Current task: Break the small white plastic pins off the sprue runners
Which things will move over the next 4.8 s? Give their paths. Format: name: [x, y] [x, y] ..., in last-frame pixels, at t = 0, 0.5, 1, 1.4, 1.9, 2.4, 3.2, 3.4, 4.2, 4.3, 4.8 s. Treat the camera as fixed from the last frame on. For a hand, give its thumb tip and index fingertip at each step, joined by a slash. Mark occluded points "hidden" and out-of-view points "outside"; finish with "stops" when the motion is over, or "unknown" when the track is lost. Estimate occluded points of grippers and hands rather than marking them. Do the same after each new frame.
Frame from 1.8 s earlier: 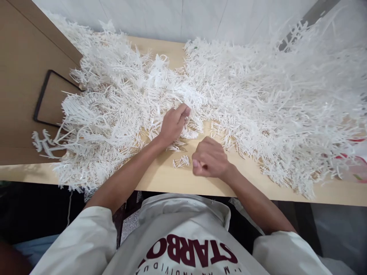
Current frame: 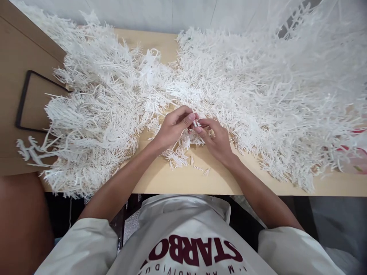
white branched plastic sprue runner: [194, 126] [202, 125] [182, 123] [181, 122] [185, 121] [177, 106] [189, 115] [176, 106] [174, 102] [176, 102] [163, 96]
left hand: [195, 115]/[196, 119] [202, 125]/[200, 123] [190, 110]/[184, 107] [191, 111]/[184, 109] [191, 111]/[190, 107] [193, 113]/[180, 79] [200, 121]/[183, 86] [189, 108]/[165, 75] [182, 101]/[178, 86] [186, 104]/[183, 89] [165, 91]/[164, 82]
right hand: [197, 128]/[198, 126] [218, 125]/[218, 118] [194, 133]/[192, 131] [214, 121]/[209, 118] [189, 142]/[192, 121] [206, 128]/[204, 120] [215, 119]/[214, 118] [208, 124]/[205, 118] [198, 132]/[198, 131] [199, 132]/[199, 131] [216, 119]/[215, 112]

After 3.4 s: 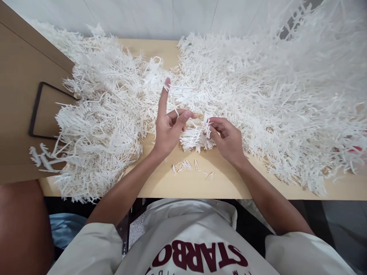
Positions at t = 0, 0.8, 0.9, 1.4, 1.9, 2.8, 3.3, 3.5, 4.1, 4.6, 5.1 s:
white branched plastic sprue runner: [179, 112] [176, 107] [179, 107] [166, 102] [180, 111] [202, 128] [189, 124] [195, 125] [197, 128] [194, 125] [194, 122]
left hand: [192, 113]/[168, 82] [185, 107]/[181, 92] [189, 109]/[185, 94] [168, 97]/[166, 88] [187, 109]/[187, 99] [208, 137]/[207, 132] [205, 132]/[204, 130] [203, 133]/[201, 132] [195, 129]/[196, 129] [202, 131]/[202, 129] [203, 130]/[202, 131]
right hand: [211, 127]/[207, 121] [201, 136]/[201, 135] [202, 135]/[202, 134] [219, 122]/[217, 115] [201, 137]/[202, 136] [212, 126]/[213, 131] [207, 130]/[207, 130] [203, 134]/[205, 133] [208, 138]/[210, 146] [205, 131]/[204, 125] [203, 134]/[202, 129]

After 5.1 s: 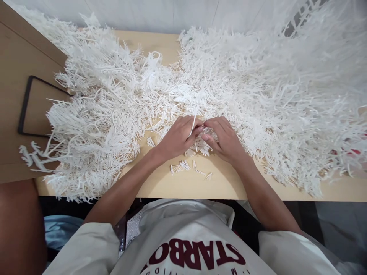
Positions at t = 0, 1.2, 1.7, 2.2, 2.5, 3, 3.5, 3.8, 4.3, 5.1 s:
white branched plastic sprue runner: [194, 122] [187, 117] [189, 118] [172, 110] [181, 114] [191, 124] [174, 112] [183, 115] [168, 108] [167, 107]
left hand: [202, 130]/[201, 132] [202, 124]/[199, 129] [204, 129]/[200, 133] [189, 110]/[186, 117] [199, 122]/[197, 126] [202, 129]/[200, 132] [193, 114]/[193, 117] [201, 126]/[201, 124] [192, 114]/[191, 117] [191, 111]/[190, 115]
right hand: [203, 135]/[202, 130] [204, 133]/[203, 127] [203, 138]/[204, 144] [201, 145]/[200, 145] [199, 132]/[201, 122] [202, 143]/[209, 153] [211, 124]/[212, 113] [203, 133]/[202, 132] [200, 140]/[207, 147] [214, 123]/[214, 111]

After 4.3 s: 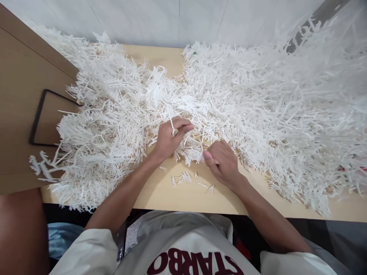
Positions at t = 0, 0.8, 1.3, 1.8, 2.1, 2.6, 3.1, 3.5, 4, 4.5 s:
white branched plastic sprue runner: [171, 122] [170, 122] [188, 131] [150, 111] [191, 130] [195, 137] [175, 134] [175, 133] [165, 163] [143, 123]
left hand: [195, 129]/[194, 131] [194, 127]/[193, 130] [206, 143]/[203, 145] [170, 110]/[169, 117] [203, 141]/[200, 145] [197, 143]/[200, 147] [192, 136]/[194, 139] [203, 147]/[202, 140] [186, 143]/[200, 143] [173, 116]/[172, 115]
right hand: [202, 154]/[209, 161] [216, 137]/[216, 126] [208, 148]/[213, 157] [209, 155]/[209, 153] [203, 147]/[203, 144] [204, 158]/[211, 167] [206, 160]/[211, 169] [211, 144]/[213, 145] [203, 158]/[209, 165] [199, 170]/[201, 174]

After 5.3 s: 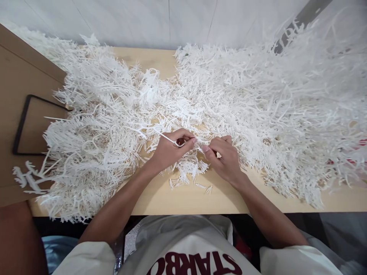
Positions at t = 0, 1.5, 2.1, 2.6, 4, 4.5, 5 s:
white branched plastic sprue runner: [161, 134] [162, 136] [155, 135] [159, 132] [156, 128] [161, 117] [166, 117]
left hand: [197, 142]/[196, 141] [199, 145]/[198, 146] [181, 128]/[180, 133] [196, 140]/[195, 140] [183, 125]/[183, 127] [190, 115]/[188, 119] [193, 119]/[192, 123]
right hand: [204, 148]/[211, 158] [202, 148]/[205, 152] [197, 168]/[201, 175] [204, 140]/[202, 133] [207, 136]/[204, 135] [201, 121]/[198, 119] [194, 124]/[194, 124]

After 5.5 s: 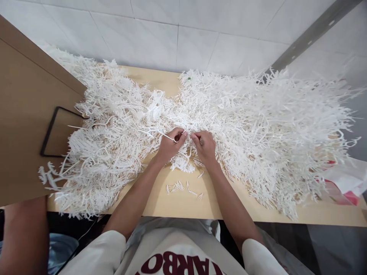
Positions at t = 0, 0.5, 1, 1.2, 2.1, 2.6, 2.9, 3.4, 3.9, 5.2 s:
white branched plastic sprue runner: [163, 134] [162, 135] [164, 136] [164, 138] [158, 136] [159, 134] [163, 135] [158, 133] [160, 133] [153, 131]
left hand: [186, 134]/[185, 136] [187, 136]/[185, 136] [186, 136]/[186, 134] [186, 138]/[185, 136] [182, 132]/[181, 133] [187, 136]/[187, 136] [189, 138]/[187, 138] [184, 132]/[183, 133] [185, 132]/[182, 135] [178, 126]/[177, 129]
right hand: [191, 136]/[192, 138] [189, 137]/[189, 137] [188, 138]/[189, 138] [188, 138]/[191, 144] [183, 147]/[191, 153] [189, 140]/[190, 135] [190, 143]/[193, 150] [198, 136]/[198, 139] [185, 149]/[191, 158] [199, 139]/[201, 129]

